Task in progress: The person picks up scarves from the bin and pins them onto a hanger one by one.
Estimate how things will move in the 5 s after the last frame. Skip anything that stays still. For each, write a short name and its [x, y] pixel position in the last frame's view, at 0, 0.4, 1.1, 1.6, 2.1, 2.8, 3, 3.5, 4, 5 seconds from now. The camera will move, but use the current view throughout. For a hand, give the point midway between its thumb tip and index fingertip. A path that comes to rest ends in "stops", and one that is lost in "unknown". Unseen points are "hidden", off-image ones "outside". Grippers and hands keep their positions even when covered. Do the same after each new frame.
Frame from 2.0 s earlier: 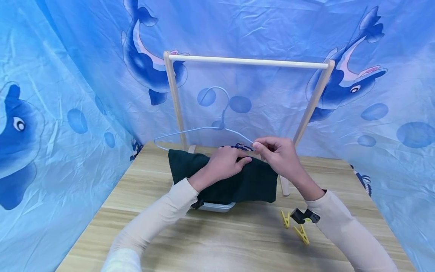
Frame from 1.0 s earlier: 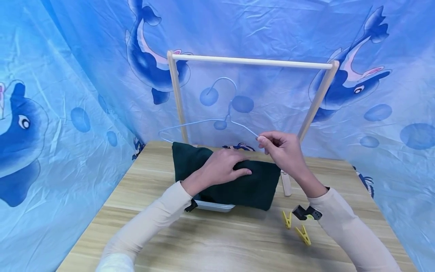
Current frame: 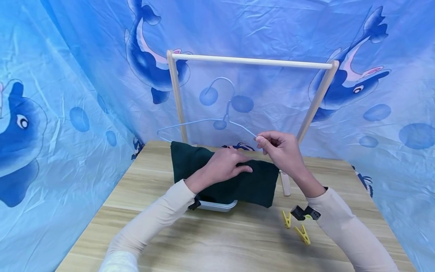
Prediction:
light blue wire hanger: [226, 120] [221, 126] [229, 116] [224, 120] [228, 118] [234, 116] [234, 116] [235, 118] [233, 122] [233, 123]
dark green scarf: [224, 182] [223, 180] [225, 183] [223, 183] [226, 179] [230, 175] [231, 175] [232, 175] [231, 177] [230, 178]
left hand: [248, 169] [248, 158] [251, 172] [247, 166] [225, 162] [201, 152] [199, 150] [195, 152] [178, 142] [182, 137]
right hand: [254, 140] [251, 144] [256, 137] [253, 139] [256, 136] [262, 134] [263, 133] [263, 135] stops

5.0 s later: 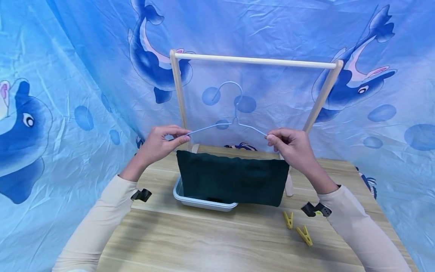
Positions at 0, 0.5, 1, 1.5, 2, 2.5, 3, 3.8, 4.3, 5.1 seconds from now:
light blue wire hanger: [235, 123] [235, 122] [237, 122] [232, 116] [231, 112] [232, 114] [231, 114] [230, 116] stops
dark green scarf: [232, 178] [231, 178] [231, 176] [227, 172] [225, 168] [226, 169] [226, 169] [225, 172] stops
yellow clothespin: [305, 236] [305, 236] [305, 236] [305, 236] [305, 236] [305, 236] [305, 236] [307, 230] [305, 208] [293, 179]
left hand: [185, 137] [183, 137] [181, 133] [177, 128] [176, 124] [176, 125] [176, 124] [176, 127] [175, 126] [172, 127]
right hand: [265, 137] [264, 137] [267, 137] [294, 141] [307, 177] [299, 206] [297, 223] [297, 230] [298, 209] [294, 181]

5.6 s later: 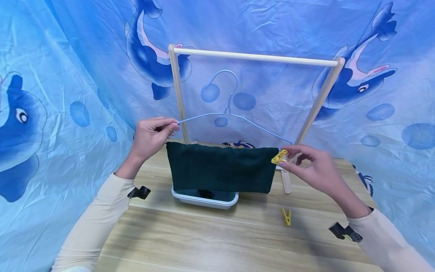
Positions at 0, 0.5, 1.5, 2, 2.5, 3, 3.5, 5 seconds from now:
yellow clothespin: [279, 156] [247, 143] [189, 139] [182, 142] [182, 143] stops
right hand: [280, 157] [246, 141] [187, 134] [180, 137] [178, 138] [175, 139] [187, 137] [273, 177]

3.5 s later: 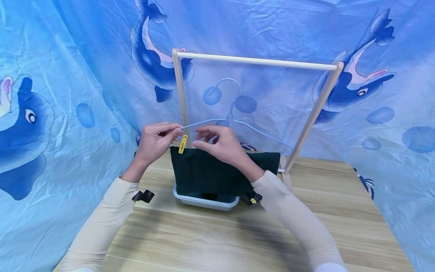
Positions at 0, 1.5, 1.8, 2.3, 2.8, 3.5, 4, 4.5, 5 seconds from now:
yellow clothespin: [288, 220] [288, 220] [288, 220] [288, 220] [289, 222] [292, 218] [295, 216] [296, 208] [298, 195]
right hand: [190, 138] [273, 178] [280, 191] [286, 207] [283, 212] [282, 215] [286, 214] [291, 207] [296, 195]

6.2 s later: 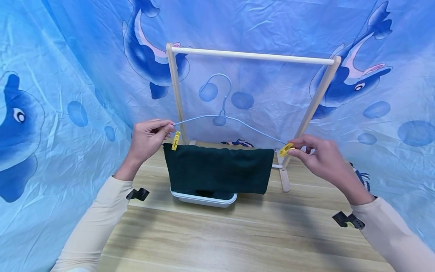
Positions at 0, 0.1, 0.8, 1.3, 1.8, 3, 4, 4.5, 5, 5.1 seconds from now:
yellow clothespin: [286, 150] [283, 150] [270, 149] [267, 152] [267, 150] [268, 150] [267, 149] [268, 150] [273, 151] [273, 151]
right hand: [287, 149] [284, 148] [271, 146] [264, 151] [263, 151] [267, 130] [249, 133] [252, 133] [256, 131] [257, 131]

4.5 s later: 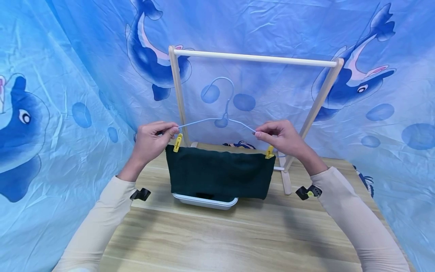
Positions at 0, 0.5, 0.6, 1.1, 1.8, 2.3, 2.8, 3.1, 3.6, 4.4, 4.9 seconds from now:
light blue wire hanger: [225, 119] [228, 117] [229, 117] [237, 116] [262, 104] [280, 91] [300, 81] [305, 77] [308, 80] [304, 90] [294, 96]
dark green scarf: [220, 174] [224, 174] [225, 175] [232, 175] [251, 168] [268, 163] [283, 153] [289, 150] [291, 146] [287, 149] [282, 153]
yellow clothespin: [178, 143] [182, 142] [182, 143] [189, 141] [207, 129] [221, 118] [241, 106] [247, 102] [254, 100] [257, 105] [253, 110]
yellow clothespin: [270, 152] [274, 153] [275, 153] [283, 155] [309, 152] [330, 145] [348, 137] [351, 134] [346, 133] [336, 139] [328, 143]
left hand: [174, 129] [177, 129] [178, 129] [178, 124] [170, 111] [178, 111] [181, 112] [181, 114] stops
right hand: [253, 135] [257, 133] [258, 133] [268, 133] [295, 126] [316, 113] [336, 103] [340, 100] [338, 101] [328, 110] [319, 117]

